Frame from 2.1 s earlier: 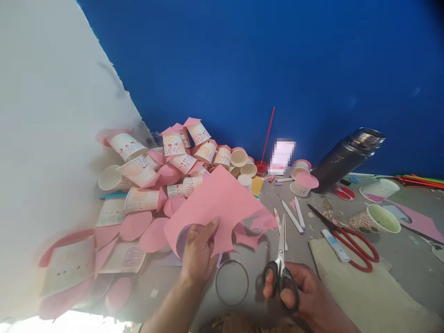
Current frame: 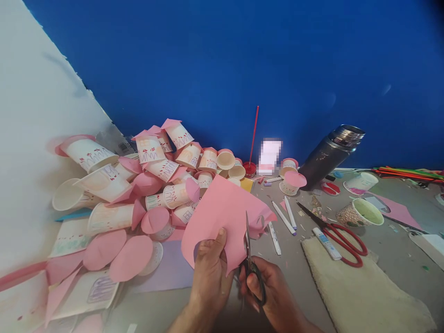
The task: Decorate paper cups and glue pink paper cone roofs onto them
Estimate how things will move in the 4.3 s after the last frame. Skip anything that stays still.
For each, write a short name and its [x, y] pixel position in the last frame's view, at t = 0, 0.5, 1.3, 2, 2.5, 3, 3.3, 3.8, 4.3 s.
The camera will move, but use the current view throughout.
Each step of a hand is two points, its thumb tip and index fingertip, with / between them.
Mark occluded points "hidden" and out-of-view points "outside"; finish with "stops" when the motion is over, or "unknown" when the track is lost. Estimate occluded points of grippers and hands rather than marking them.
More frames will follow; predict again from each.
pink paper sheet: [222, 215] [223, 215] [226, 215] [229, 222] [231, 221] [232, 222] [230, 222] [229, 223] [226, 224]
black-handled scissors: [249, 261] [249, 261] [253, 262] [258, 265] [260, 265] [260, 266] [260, 267] [260, 270] [261, 272]
right hand: [249, 275]/[241, 283] [248, 275]/[243, 285] [250, 279]/[247, 289] [255, 278]/[249, 289] [256, 279]/[252, 291] [257, 279]/[251, 291] [258, 281]/[253, 292] [257, 285]/[257, 297] [257, 287]/[258, 300]

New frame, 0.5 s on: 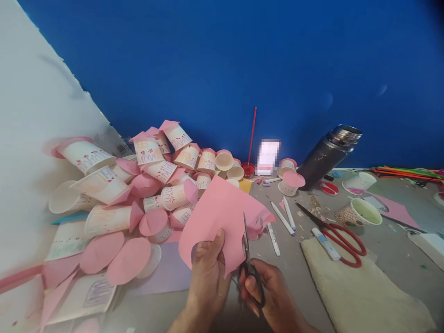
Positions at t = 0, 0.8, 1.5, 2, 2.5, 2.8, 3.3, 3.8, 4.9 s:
pink paper sheet: [222, 216] [224, 217] [227, 223] [229, 222] [230, 224] [229, 223] [227, 224] [224, 225] [222, 231]
black-handled scissors: [248, 263] [252, 264] [257, 266] [259, 267] [259, 268] [259, 269] [259, 271] [260, 274] [263, 277]
right hand: [246, 277]/[242, 287] [248, 281]/[246, 291] [254, 279]/[248, 291] [255, 280]/[251, 293] [256, 281]/[250, 293] [257, 282]/[252, 294] [256, 287]/[256, 299] [256, 289]/[257, 302] [261, 297]/[262, 308]

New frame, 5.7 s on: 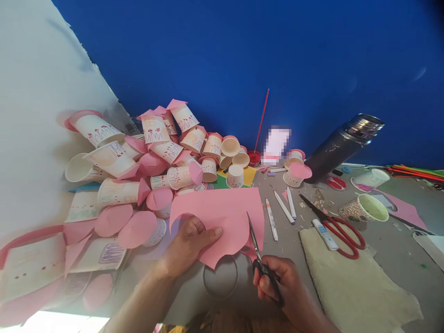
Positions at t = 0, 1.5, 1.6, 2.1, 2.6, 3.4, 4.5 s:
pink paper sheet: [223, 216] [224, 219] [224, 219] [225, 221] [225, 220] [225, 223] [228, 229]
black-handled scissors: [259, 259] [260, 262] [260, 263] [260, 263] [260, 263] [263, 269] [266, 276]
left hand: [227, 228]/[199, 244] [221, 230]/[196, 238] [221, 231]/[196, 237] [225, 233]/[200, 243] [224, 234]/[198, 244] [225, 242]/[225, 242] [227, 236]/[196, 250]
right hand: [256, 277]/[257, 287] [254, 279]/[260, 293] [256, 280]/[260, 293] [258, 282]/[259, 292] [258, 280]/[261, 294] [260, 289]/[264, 299] [265, 299]/[271, 306]

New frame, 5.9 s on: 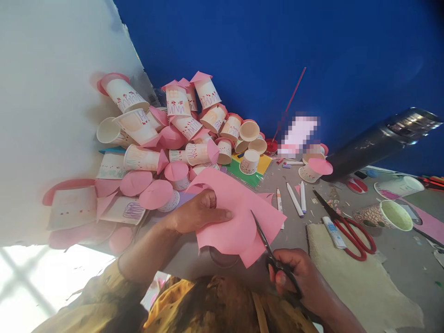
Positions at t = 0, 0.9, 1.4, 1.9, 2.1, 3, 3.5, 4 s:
pink paper sheet: [237, 209] [240, 213] [257, 203] [260, 192] [258, 193] [261, 192] [260, 194] [258, 196]
black-handled scissors: [271, 256] [272, 259] [280, 242] [274, 239] [272, 237] [277, 238] [277, 243] [276, 244]
left hand: [238, 216]/[239, 219] [240, 223]/[242, 224] [219, 211]/[221, 217] [251, 203]/[242, 206] [259, 201]/[253, 210] [258, 203]/[253, 202] [254, 206]/[251, 214] [251, 207]/[251, 208]
right hand: [273, 275]/[274, 285] [274, 280]/[279, 290] [284, 254]/[274, 268] [270, 252]/[266, 263] [268, 248]/[266, 261] [277, 251]/[268, 262] [275, 255]/[268, 266] [275, 257]/[270, 270]

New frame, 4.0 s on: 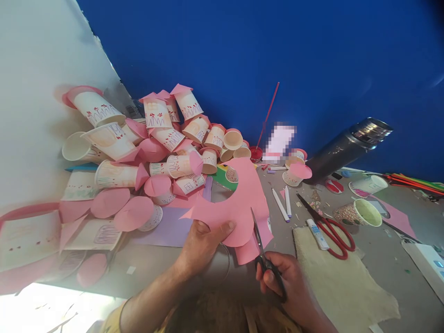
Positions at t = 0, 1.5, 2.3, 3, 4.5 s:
pink paper sheet: [243, 207] [240, 211] [239, 214] [238, 216] [236, 218]

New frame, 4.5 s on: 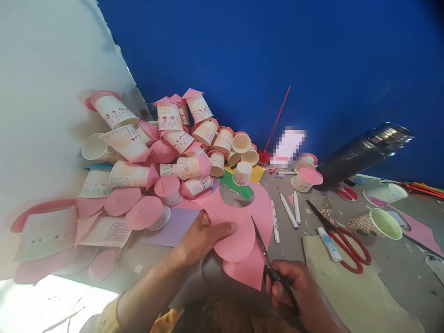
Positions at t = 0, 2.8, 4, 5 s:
pink paper sheet: [244, 222] [243, 282] [232, 238] [232, 238]
black-handled scissors: [268, 265] [278, 222] [257, 226] [261, 225]
pink paper circle cutout: hidden [248, 233] [231, 195] [236, 202]
right hand: [267, 284]/[271, 296] [261, 232]/[270, 237] [256, 235]/[253, 249] [267, 237]/[254, 252]

